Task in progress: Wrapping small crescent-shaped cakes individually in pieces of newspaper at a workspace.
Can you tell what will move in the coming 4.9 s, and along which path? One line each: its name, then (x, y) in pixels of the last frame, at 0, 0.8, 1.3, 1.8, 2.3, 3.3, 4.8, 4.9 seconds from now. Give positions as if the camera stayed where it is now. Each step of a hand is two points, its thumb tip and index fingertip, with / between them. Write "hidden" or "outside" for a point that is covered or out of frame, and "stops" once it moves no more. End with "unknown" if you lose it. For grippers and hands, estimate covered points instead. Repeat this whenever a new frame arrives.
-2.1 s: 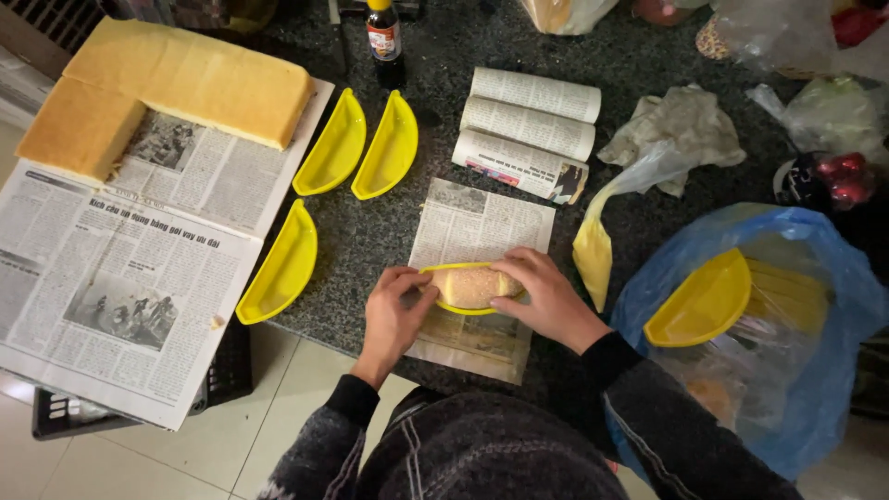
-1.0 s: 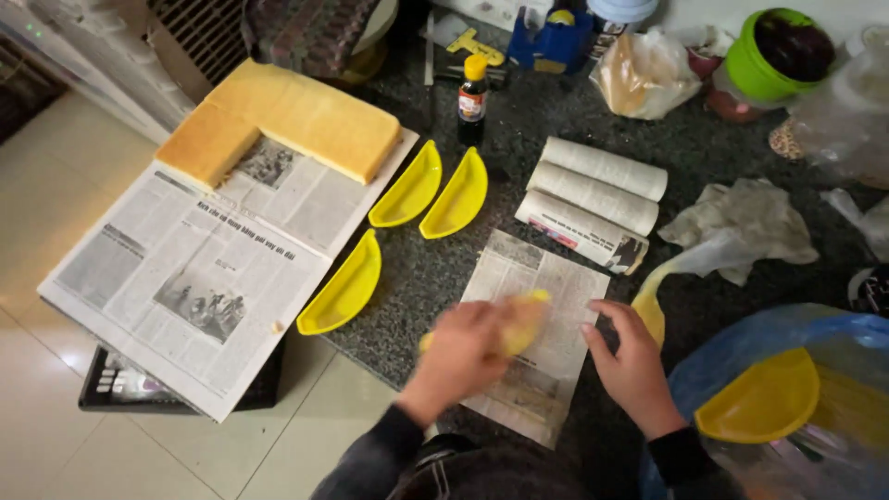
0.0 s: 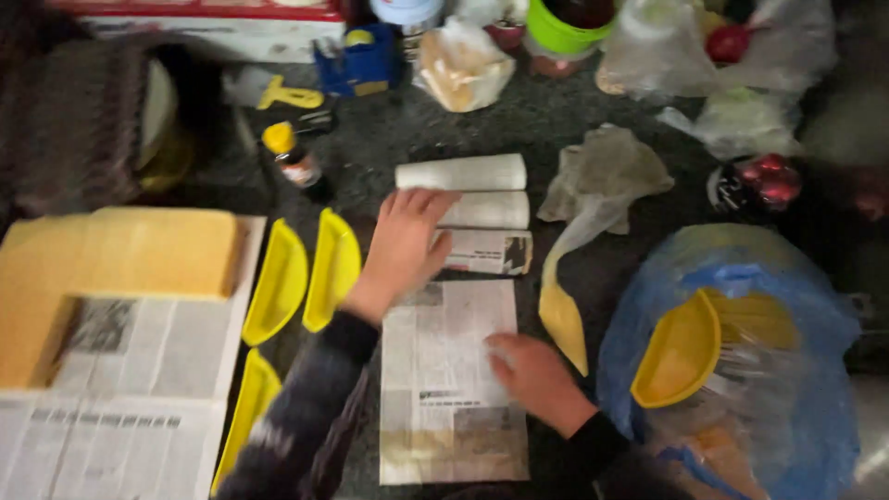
newspaper wrapper with colour photo: (461, 174) (465, 171) (452, 270) (450, 317) (451, 316) (460, 311) (454, 396) (454, 396)
left hand: (444, 239)/(458, 196) (470, 192)/(495, 134) (464, 284)/(492, 240) (456, 324)/(490, 300) (460, 325)/(493, 299) (445, 293)/(442, 287) (276, 466)/(280, 422) (269, 458)/(271, 437)
right hand: (491, 351)/(488, 345) (481, 352)/(481, 327) (481, 350)/(479, 331) (488, 381)/(491, 377) (493, 389)/(487, 377) (461, 369)/(459, 337) (514, 347)/(525, 353) (518, 343)/(530, 360)

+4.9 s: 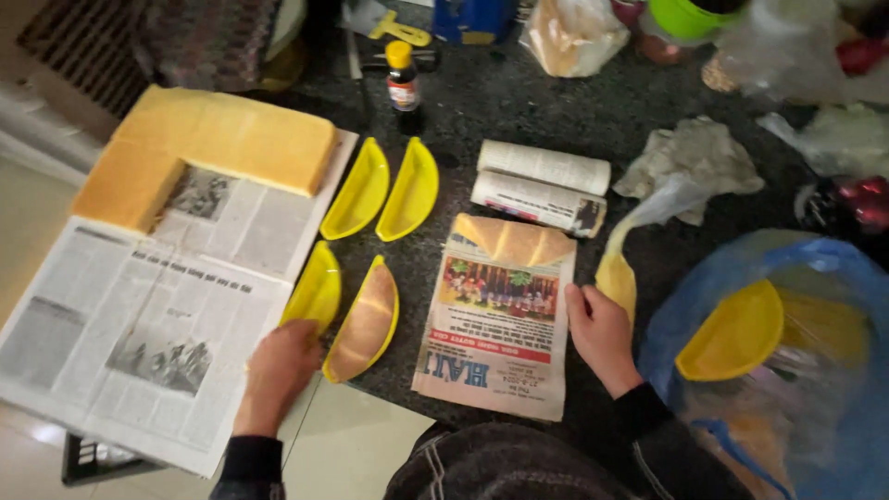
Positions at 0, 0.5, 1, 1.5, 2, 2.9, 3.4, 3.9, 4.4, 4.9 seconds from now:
yellow banana-shaped tray: (313, 294) (515, 307) (518, 312) (518, 312) (518, 312) (518, 312) (518, 312) (505, 334) stops
crescent-shaped cake: (513, 240) (513, 240) (521, 240) (522, 245) (524, 228) (520, 315) (512, 320) (512, 321) (501, 320) (500, 321)
left hand: (317, 341)/(321, 326) (486, 334)/(490, 333) (512, 272)/(528, 230) (508, 265)/(544, 216) (519, 259)/(558, 195) (500, 356)/(500, 278) (496, 344)/(499, 276) (483, 328)/(473, 309) (483, 330)/(466, 267) (472, 330)/(467, 273)
right hand: (570, 293)/(576, 313) (622, 290)/(624, 300) (622, 276)/(635, 265) (625, 281)/(632, 271) (635, 283)/(642, 271) (541, 337)/(550, 273) (535, 346)/(530, 293) (534, 348)/(533, 294) (519, 342)/(519, 303) (521, 347)/(525, 305)

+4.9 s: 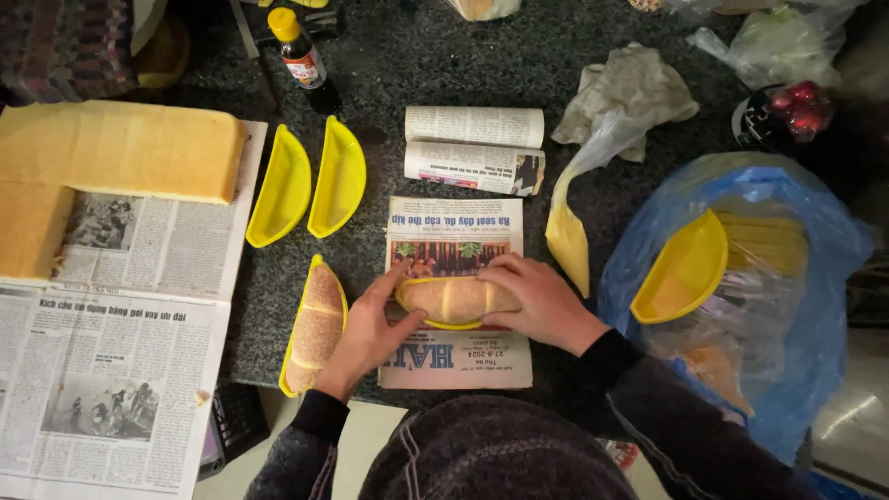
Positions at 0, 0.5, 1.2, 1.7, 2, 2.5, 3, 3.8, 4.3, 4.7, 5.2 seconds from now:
yellow banana-shaped tray: (456, 311) (464, 297) (452, 301) (449, 303) (444, 307) (452, 316) (454, 316) (447, 315) (449, 314) (450, 305) (229, 305)
crescent-shaped cake: (457, 299) (474, 294) (451, 299) (446, 301) (440, 305) (452, 308) (453, 307) (447, 308) (449, 307) (455, 299) (227, 304)
left hand: (427, 317)/(411, 259) (487, 327)/(492, 269) (508, 300)/(499, 288) (511, 291)/(514, 285) (504, 284)/(505, 289) (418, 338)/(402, 294) (421, 331)/(407, 294) (408, 326)/(396, 301) (417, 328)/(405, 289) (452, 335)/(474, 266) (268, 336)/(196, 283)
right hand: (480, 323)/(478, 279) (527, 256)/(526, 246) (515, 275)/(515, 280) (513, 274)/(512, 278) (512, 270)/(509, 268) (494, 324)/(488, 281) (488, 320)/(493, 273) (489, 316)/(483, 279) (493, 316)/(486, 278) (508, 299)/(501, 254) (510, 256)/(513, 281)

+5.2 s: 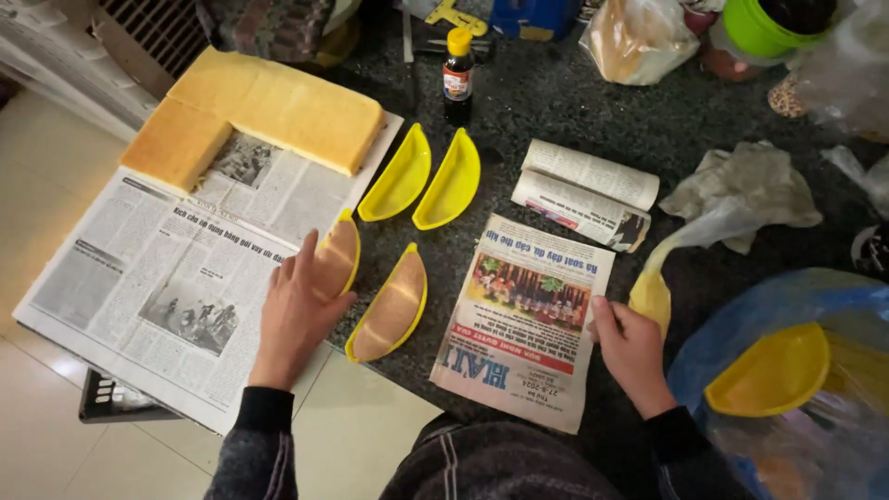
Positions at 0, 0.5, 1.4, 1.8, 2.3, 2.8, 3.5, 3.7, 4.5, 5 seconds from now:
yellow banana-shaped tray: (335, 260) (337, 279) stops
newspaper wrapper with text columns: (590, 172) (590, 172) (604, 169) (602, 154) (551, 263) (549, 260) (558, 256) (555, 260) (578, 224) (546, 325)
left hand: (354, 299)/(313, 232) (326, 266)/(310, 240) (602, 185)/(639, 145) (602, 185)/(656, 129) (565, 267)/(599, 252) (554, 278)/(595, 255) (557, 232)/(562, 220) (563, 227)/(565, 216) (589, 184)/(578, 191) (520, 404)/(519, 394)
right hand: (596, 302)/(590, 327) (610, 298)/(604, 325) (561, 311)/(560, 286) (561, 309)/(560, 288) (554, 334)/(561, 323) (556, 333)/(558, 320) (537, 316)/(544, 295) (532, 327)/(539, 306) (538, 278)/(557, 247) (636, 334)/(634, 326)

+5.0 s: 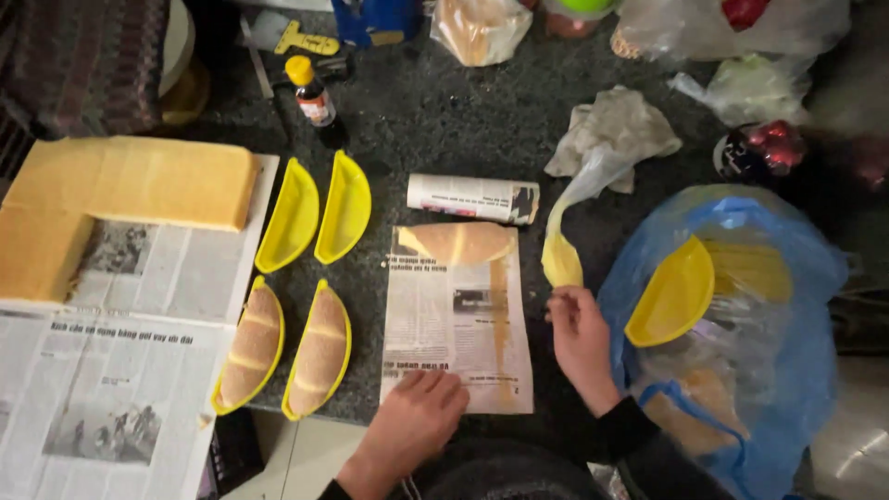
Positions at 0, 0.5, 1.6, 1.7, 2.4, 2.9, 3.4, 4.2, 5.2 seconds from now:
yellow banana-shaped tray: (344, 208) (345, 200) (459, 307) (457, 308) (455, 313) (455, 313) (455, 313) (455, 313) (451, 320)
crescent-shaped cake: (457, 243) (457, 243) (457, 243) (457, 243) (465, 241) (465, 220) (471, 296) (457, 314) (450, 317)
left hand: (464, 407)/(461, 396) (378, 257)/(365, 225) (441, 338)/(447, 333) (447, 343)/(455, 327) (460, 267)/(485, 209) (465, 251)/(482, 179) (471, 327)/(490, 265) (440, 342)/(432, 273) (426, 345)/(420, 278)
right hand: (554, 300)/(551, 293) (525, 297)/(523, 300) (558, 281)/(553, 293) (557, 281)/(553, 287) (564, 274)/(559, 272) (550, 283)/(547, 280) (561, 273)/(560, 267) (479, 341)/(469, 291) (497, 303)/(502, 260)

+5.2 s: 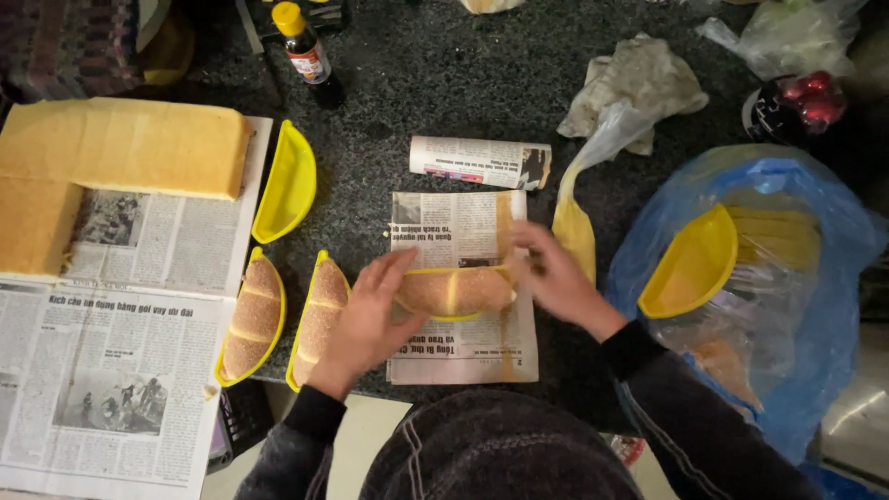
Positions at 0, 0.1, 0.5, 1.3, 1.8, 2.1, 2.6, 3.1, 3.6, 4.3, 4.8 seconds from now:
yellow banana-shaped tray: (453, 296) (455, 292) (445, 290) (443, 299) (458, 300) (444, 304) (444, 304) (448, 301) (398, 202) (333, 182) (333, 182)
crescent-shaped cake: (453, 290) (456, 288) (449, 288) (441, 299) (456, 298) (446, 301) (447, 301) (453, 296) (397, 199) (336, 182) (336, 182)
left hand: (428, 319)/(420, 250) (455, 318)/(455, 252) (489, 303)/(487, 270) (502, 296)/(499, 282) (448, 304)/(441, 275) (400, 324)/(391, 296) (399, 317)/(398, 291) (462, 337)/(474, 265) (418, 241)/(385, 177) (417, 175)/(407, 125) (469, 188)/(506, 126)
right hand: (501, 276)/(507, 230) (519, 244)/(521, 232) (506, 270)/(508, 275) (500, 273)/(506, 279) (508, 281)/(505, 254) (502, 289)/(497, 266) (502, 288)/(489, 274) (504, 281)/(498, 269) (520, 249)/(520, 243) (495, 260)/(493, 241) (486, 276)/(485, 253)

